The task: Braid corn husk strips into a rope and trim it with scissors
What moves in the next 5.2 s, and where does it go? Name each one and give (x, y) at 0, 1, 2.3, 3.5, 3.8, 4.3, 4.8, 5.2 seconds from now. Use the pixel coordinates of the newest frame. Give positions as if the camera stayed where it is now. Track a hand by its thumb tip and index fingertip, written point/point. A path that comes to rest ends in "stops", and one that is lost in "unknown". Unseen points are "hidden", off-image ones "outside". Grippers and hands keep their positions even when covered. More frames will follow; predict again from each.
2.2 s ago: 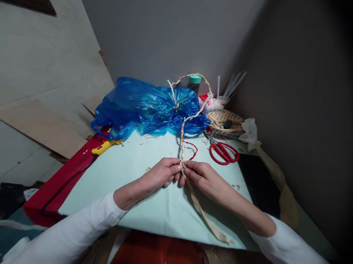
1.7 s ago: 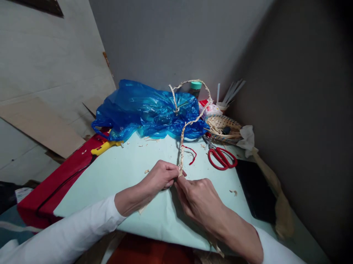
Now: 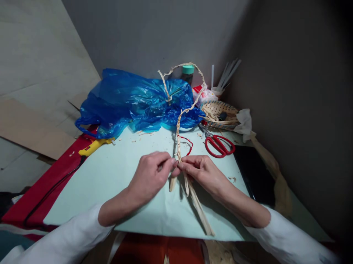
wide corn husk strip: (275, 170) (275, 170) (275, 170) (275, 170) (275, 170) (275, 170) (277, 195) (260, 164)
white tissue paper: (244, 124) (244, 124) (244, 124) (244, 124) (244, 124) (244, 124) (244, 124) (236, 121)
left hand: (176, 162)/(173, 173) (178, 169)/(170, 178) (177, 166)/(173, 180) (181, 166)/(179, 178) (181, 166)/(178, 173) (179, 164)/(176, 171) (181, 162)/(178, 168) (181, 163)/(174, 166)
right hand: (177, 164)/(180, 178) (183, 169)/(192, 182) (179, 164)/(185, 181) (178, 170)/(177, 162) (177, 172)/(175, 162) (178, 168)/(174, 167) (260, 138)/(255, 141) (253, 119)/(249, 120)

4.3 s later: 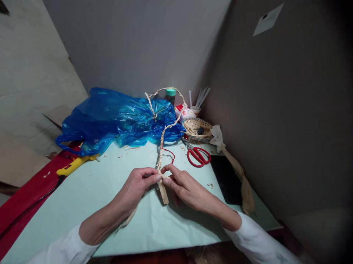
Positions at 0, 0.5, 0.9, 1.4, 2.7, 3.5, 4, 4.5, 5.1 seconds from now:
wide corn husk strip: (240, 174) (244, 196) (228, 170) (225, 165) (225, 141) (177, 183) (183, 180) (172, 188) (176, 196)
white tissue paper: (217, 137) (217, 137) (210, 136) (203, 160) (206, 118) (204, 126) stops
right hand: (163, 179)/(159, 179) (228, 149)/(225, 151) (219, 134)/(218, 134) (215, 127)/(213, 130) (207, 113)/(210, 109) (175, 136)/(169, 138) (170, 166)/(174, 167) (165, 174)/(166, 172) (160, 181)/(168, 184)

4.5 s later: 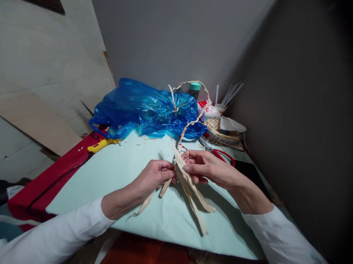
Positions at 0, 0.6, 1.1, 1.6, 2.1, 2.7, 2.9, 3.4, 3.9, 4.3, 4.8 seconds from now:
wide corn husk strip: (191, 183) (192, 192) (195, 194) (193, 197) (183, 193) (198, 175) (208, 174) (212, 196) (191, 185) (200, 153) (187, 177)
narrow corn husk strip: hidden hidden hidden hidden hidden (193, 147) (275, 119) (221, 136) (230, 156) stops
right hand: (183, 168)/(184, 166) (176, 174)/(183, 179) (178, 173)/(182, 177) (177, 174)/(180, 176) (176, 174)/(179, 178) (211, 146)/(219, 153) (275, 126)/(288, 136) (225, 142)/(225, 139) (187, 176)/(187, 183) (204, 161)/(208, 172) (188, 185)/(183, 186)

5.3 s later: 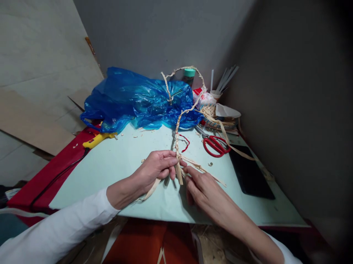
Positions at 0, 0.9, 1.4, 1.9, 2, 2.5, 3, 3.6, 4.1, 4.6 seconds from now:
wide corn husk strip: (183, 176) (198, 209) (193, 216) (172, 166) (208, 211) (199, 221) (187, 228) (206, 232) (214, 243) (198, 239)
left hand: (181, 158)/(185, 164) (178, 161)/(180, 167) (177, 163)/(178, 170) (175, 162)/(177, 166) (175, 162)/(177, 164) (172, 168)/(168, 161) (169, 167)/(169, 176) (173, 161)/(174, 161) (177, 165)/(176, 173) (174, 166)/(179, 171)
right hand: (186, 178)/(177, 173) (181, 165)/(186, 178) (177, 169)/(174, 176) (173, 168)/(174, 171) (176, 160)/(177, 166) (170, 161)/(172, 175) (173, 162)/(175, 179) (173, 163)/(176, 177) (177, 167)/(176, 177) (175, 180)/(172, 176)

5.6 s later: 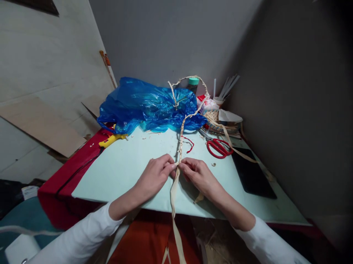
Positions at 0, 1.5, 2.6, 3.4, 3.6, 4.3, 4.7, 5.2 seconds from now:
wide corn husk strip: (174, 220) (155, 210) (148, 219) hidden hidden (193, 214) (194, 224) (197, 226)
left hand: (175, 165)/(175, 170) (184, 168)/(182, 176) (180, 171)/(181, 162) (179, 178)/(183, 175) (182, 183)/(186, 176) (186, 169)/(186, 175) (181, 173)/(181, 182) (181, 175)/(184, 179)
right hand: (178, 163)/(184, 175) (184, 170)/(185, 179) (177, 169)/(179, 179) (179, 171)/(182, 182) (180, 169)/(182, 180) (180, 171)/(174, 176) (184, 174)/(186, 184) (182, 184)/(177, 181)

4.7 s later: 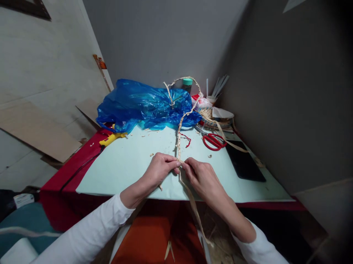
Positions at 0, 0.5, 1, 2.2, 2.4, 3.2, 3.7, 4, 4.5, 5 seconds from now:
wide corn husk strip: (195, 208) (197, 208) (200, 209) (198, 212) (195, 212) (199, 214) (211, 216) (195, 217) (167, 217) (172, 209)
right hand: (184, 165)/(185, 174) (182, 174)/(178, 172) (176, 159)/(178, 168) (177, 163)/(182, 174) (177, 162)/(181, 174) (180, 163)/(176, 168) (186, 168)/(186, 171) (186, 173)/(180, 175) (185, 161)/(183, 164) (177, 165)/(181, 173)

